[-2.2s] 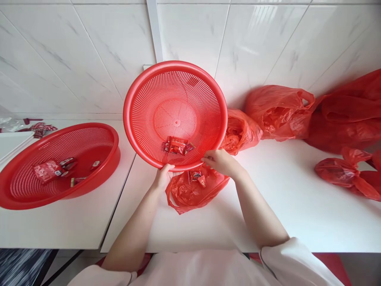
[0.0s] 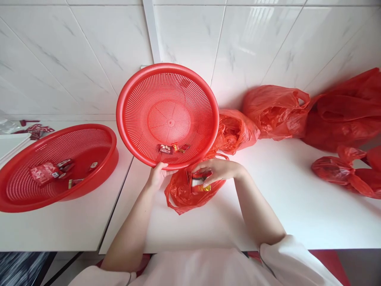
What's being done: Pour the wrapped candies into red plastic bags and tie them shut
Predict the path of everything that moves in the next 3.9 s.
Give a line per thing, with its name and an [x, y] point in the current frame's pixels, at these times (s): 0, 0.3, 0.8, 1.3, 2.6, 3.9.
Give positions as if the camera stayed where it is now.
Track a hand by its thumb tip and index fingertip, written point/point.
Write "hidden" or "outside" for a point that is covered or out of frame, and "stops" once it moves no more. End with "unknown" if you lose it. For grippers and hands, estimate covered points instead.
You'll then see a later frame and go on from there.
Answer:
red plastic colander basket: [168, 117] [176, 118] [179, 118] [174, 117] [178, 120] [170, 120]
small red wrapped candy: [185, 148] [189, 151] [195, 156] hidden hidden hidden
small orange-red wrapped candy: [176, 147] [176, 147] [176, 147] [176, 147] [207, 174] hidden
dark red and white wrapped candy: [165, 149] [165, 149] [165, 149] [165, 149] [165, 149] [199, 175]
right hand: [204, 184]/[196, 175] [197, 153]/[194, 153] [195, 158]/[190, 153] [208, 154]/[206, 156] [202, 166]/[199, 162] [196, 172]/[192, 169]

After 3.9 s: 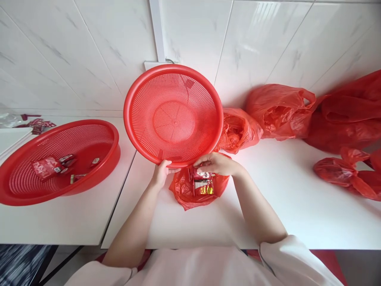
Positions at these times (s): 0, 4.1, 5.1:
red plastic colander basket: [173, 117] [47, 163] [47, 163]
small red plastic bag: [198, 188] [198, 188] [215, 177]
right hand: [199, 169]/[194, 166] [154, 196]/[142, 192] [264, 111]/[256, 96]

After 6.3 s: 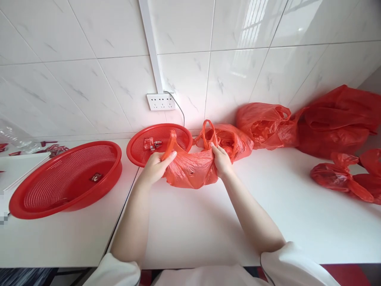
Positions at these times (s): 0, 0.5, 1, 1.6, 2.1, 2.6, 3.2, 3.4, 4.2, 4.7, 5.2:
small red plastic bag: [190, 168] [191, 184] [188, 179] [184, 171] [180, 171] [178, 178] [180, 196] [180, 195] [174, 188] [182, 191] [183, 190]
left hand: [175, 154]/[173, 161] [184, 165]/[188, 157] [180, 181]/[179, 182] [183, 171]/[183, 165] [176, 168]/[173, 160] [164, 166]/[174, 166] [192, 191]/[194, 180] [185, 182]/[188, 191] [177, 175]/[179, 169] [184, 186]/[183, 181] [180, 185]/[176, 181]
right hand: [212, 142]/[208, 146] [197, 167]/[195, 167] [199, 172]/[198, 175] [190, 168]/[187, 167] [188, 163]/[183, 161] [190, 163]/[187, 166] [181, 184]/[180, 185] [180, 183]/[178, 178] [188, 191]/[193, 194] [187, 186]/[176, 167] [185, 184]/[176, 170]

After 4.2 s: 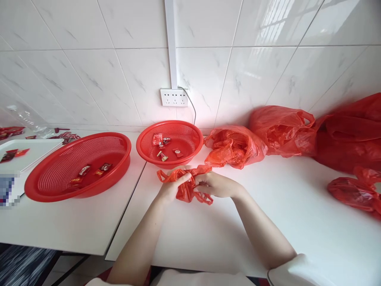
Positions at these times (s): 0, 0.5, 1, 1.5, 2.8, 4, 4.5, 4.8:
small red plastic bag: [187, 187] [194, 192] [194, 191] [191, 189] [198, 185] [320, 192] [320, 188] [320, 188]
small red plastic bag: hidden hidden hidden hidden hidden [219, 155] [206, 156] [200, 171]
left hand: [188, 173]/[190, 167] [195, 185]/[194, 180] [190, 183]/[186, 179] [187, 174]/[187, 171] [184, 171]/[189, 178] [199, 182]/[198, 185] [199, 179]/[193, 167] [200, 181]/[194, 164]
right hand: [199, 191]/[203, 195] [198, 185]/[188, 164] [196, 183]/[187, 168] [196, 183]/[186, 169] [210, 175]/[220, 182] [290, 174]/[287, 166] [219, 167]/[214, 166] [209, 193]/[203, 195]

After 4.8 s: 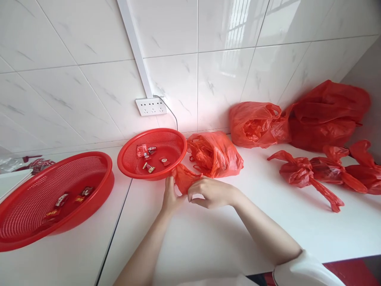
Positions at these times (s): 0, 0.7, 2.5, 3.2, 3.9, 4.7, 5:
red plastic colander basket: [152, 153] [152, 153] [152, 153] [152, 153] [152, 153] [155, 148] [169, 146]
small red plastic bag: [186, 180] [187, 189] [202, 200] [190, 205] [180, 203] [176, 208] [176, 208]
left hand: [188, 190]/[180, 173] [172, 179]/[174, 180] [182, 209]/[185, 199] [178, 213]/[181, 190] [174, 210]/[177, 193] [158, 184]/[161, 182] [169, 187]/[172, 181]
right hand: [196, 202]/[191, 206] [203, 186]/[199, 182] [225, 202]/[223, 201] [206, 207]/[194, 196] [196, 210]/[187, 185] [187, 179]/[181, 176] [189, 173]/[183, 168]

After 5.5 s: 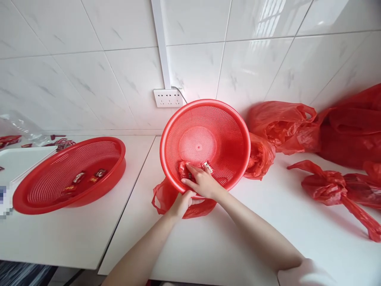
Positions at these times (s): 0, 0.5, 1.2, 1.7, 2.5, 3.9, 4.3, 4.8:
red plastic colander basket: [205, 149] [193, 148] [156, 133] [163, 135] [164, 136] [163, 132] [187, 139] [177, 136]
small red plastic bag: [185, 202] [185, 202] [185, 196] [187, 195] [186, 193] [186, 196] stops
square red snack packet: [185, 170] [198, 171] [186, 188] [177, 192] stops
gold-ended wrapped candy: [161, 162] [161, 162] [161, 162] [161, 162] [161, 162] [161, 162] [174, 168] [194, 178]
left hand: [197, 192]/[195, 174] [185, 183]/[189, 175] [164, 174]/[166, 170] [167, 175]/[170, 172] [167, 175]/[171, 173] [169, 176]/[169, 175] [181, 181]/[183, 176] [176, 179]/[178, 177]
right hand: [184, 180]/[185, 166] [198, 160]/[193, 162] [188, 175]/[186, 175] [192, 183]/[191, 181] [191, 181]/[187, 183] [197, 175]/[196, 177] [191, 188]/[187, 174] [194, 175]/[191, 169]

